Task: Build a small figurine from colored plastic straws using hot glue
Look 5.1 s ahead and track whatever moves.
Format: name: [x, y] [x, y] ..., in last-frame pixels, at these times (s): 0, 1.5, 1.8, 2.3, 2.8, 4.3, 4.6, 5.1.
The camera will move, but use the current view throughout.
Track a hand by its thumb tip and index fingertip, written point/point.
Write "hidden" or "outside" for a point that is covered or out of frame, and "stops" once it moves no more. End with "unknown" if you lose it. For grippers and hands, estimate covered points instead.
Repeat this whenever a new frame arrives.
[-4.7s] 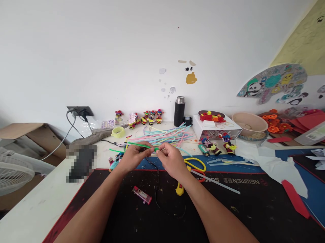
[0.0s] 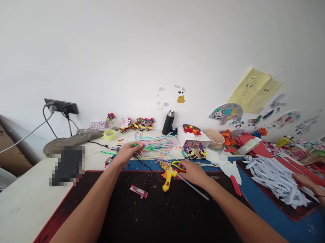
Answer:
red and yellow handled scissors: [178, 166] [197, 173] [202, 181] [157, 194] [170, 181] [156, 187] [155, 186] [157, 182]
yellow hot glue gun: [169, 175] [169, 175] [169, 175] [169, 175] [169, 167] [171, 170] stops
left hand: [145, 144]/[145, 147] [148, 147]/[147, 150] [149, 147]/[147, 151] [147, 144]/[145, 149] [147, 145]/[146, 148] [151, 151]/[149, 155] [151, 150]/[150, 155] [150, 148]/[148, 153]
right hand: [179, 173]/[179, 168] [196, 176]/[200, 181] [200, 178]/[195, 181] [155, 188]/[151, 195] [164, 177]/[163, 186] [154, 178]/[144, 189] [155, 175]/[144, 186] [156, 174]/[148, 183]

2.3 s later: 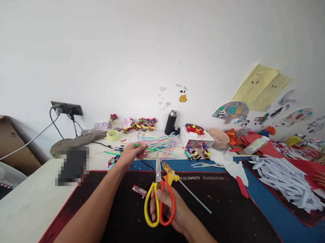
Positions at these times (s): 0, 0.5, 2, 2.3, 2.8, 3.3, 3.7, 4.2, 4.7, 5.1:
red and yellow handled scissors: [159, 194] [172, 181] [158, 187] [157, 186] [159, 182] [158, 182] [159, 181] [158, 179] stops
yellow hot glue gun: [171, 175] [171, 167] [174, 169] stops
left hand: [149, 144]/[147, 148] [149, 144]/[148, 147] [153, 150]/[151, 155] [153, 150]/[152, 154] [152, 148]/[150, 153] [152, 148]/[150, 154] [145, 139]/[145, 144] [150, 143]/[149, 149] [153, 148]/[150, 155] [153, 149]/[150, 156]
right hand: [157, 188]/[153, 195] [166, 177]/[165, 186] [156, 178]/[146, 189] [157, 175]/[146, 186] [158, 174]/[150, 183] [155, 177]/[153, 176] [156, 175]/[154, 176] [154, 170]/[150, 171] [153, 168]/[151, 173] [153, 168]/[152, 174]

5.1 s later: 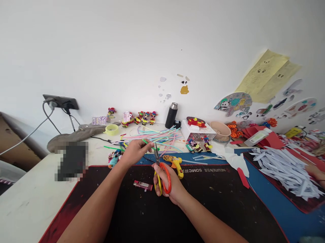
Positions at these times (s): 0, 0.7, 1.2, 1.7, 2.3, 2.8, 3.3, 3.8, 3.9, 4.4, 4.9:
green straw: [148, 143] [150, 146] [150, 147] [146, 143] [142, 141] [145, 143] [149, 143] [151, 141] [152, 142] [154, 142] [155, 145]
red and yellow handled scissors: [160, 171] [161, 174] [161, 175] [161, 175] [167, 183] [167, 194] stops
left hand: [154, 143]/[151, 151] [154, 145]/[151, 152] [154, 146]/[150, 154] [150, 140]/[148, 148] [148, 136]/[147, 142] [150, 138]/[149, 144] [152, 138]/[152, 144] [154, 139]/[154, 142] [155, 139]/[155, 143] [159, 142]/[156, 141] [162, 145]/[159, 147]
right hand: [155, 163]/[154, 169] [153, 166]/[154, 172] [153, 172]/[154, 173] [153, 173]/[153, 173] [159, 189]/[163, 185] [164, 183]/[164, 184] [158, 151]/[157, 152] [162, 140]/[160, 144] [163, 140]/[162, 145] [164, 143]/[164, 147] [167, 143]/[167, 147]

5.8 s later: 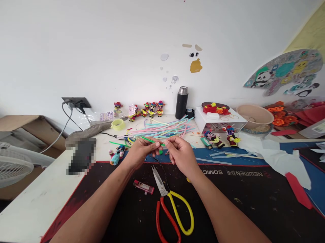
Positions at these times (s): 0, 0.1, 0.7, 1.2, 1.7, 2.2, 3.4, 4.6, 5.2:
green straw: [153, 142] [152, 141] [152, 139] [154, 137] [154, 141] [151, 138] [153, 139] [160, 138] [152, 143]
right hand: [164, 140]/[166, 145] [164, 140]/[166, 146] [164, 141]/[164, 146] [162, 147]/[161, 151] [163, 142]/[165, 146] [163, 142]/[164, 144] [163, 144]/[165, 147] [162, 151]/[162, 152] [163, 145]/[164, 147]

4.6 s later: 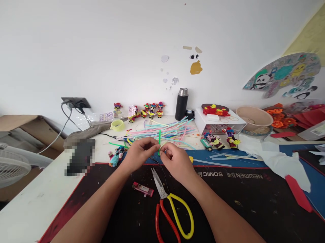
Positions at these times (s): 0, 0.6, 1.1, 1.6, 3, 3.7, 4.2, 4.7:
green straw: [160, 140] [151, 145] [153, 142] [154, 141] [154, 144] [155, 143] [156, 141] [155, 146]
right hand: [162, 152]/[162, 154] [163, 146]/[164, 148] [164, 148]/[165, 151] [161, 150]/[163, 153] [164, 146]/[166, 148] [163, 147]/[165, 149] [161, 150]/[162, 152] [163, 145]/[166, 147]

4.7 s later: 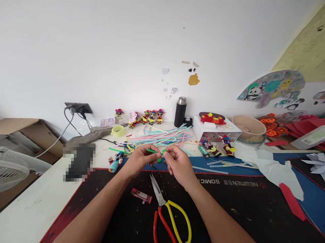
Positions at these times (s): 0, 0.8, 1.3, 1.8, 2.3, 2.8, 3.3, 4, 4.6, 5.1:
green straw: [155, 152] [156, 149] [157, 152] [156, 151] [160, 154] [159, 156] [161, 154] [160, 156] [161, 154] [159, 156]
right hand: [163, 151]/[165, 154] [160, 154]/[162, 157] [163, 152]/[165, 155] [161, 158]/[162, 160] [164, 152]/[166, 154] [161, 158]/[162, 161] [163, 153]/[165, 156] [161, 154]/[162, 158] [162, 153]/[164, 158] [159, 159]/[160, 161]

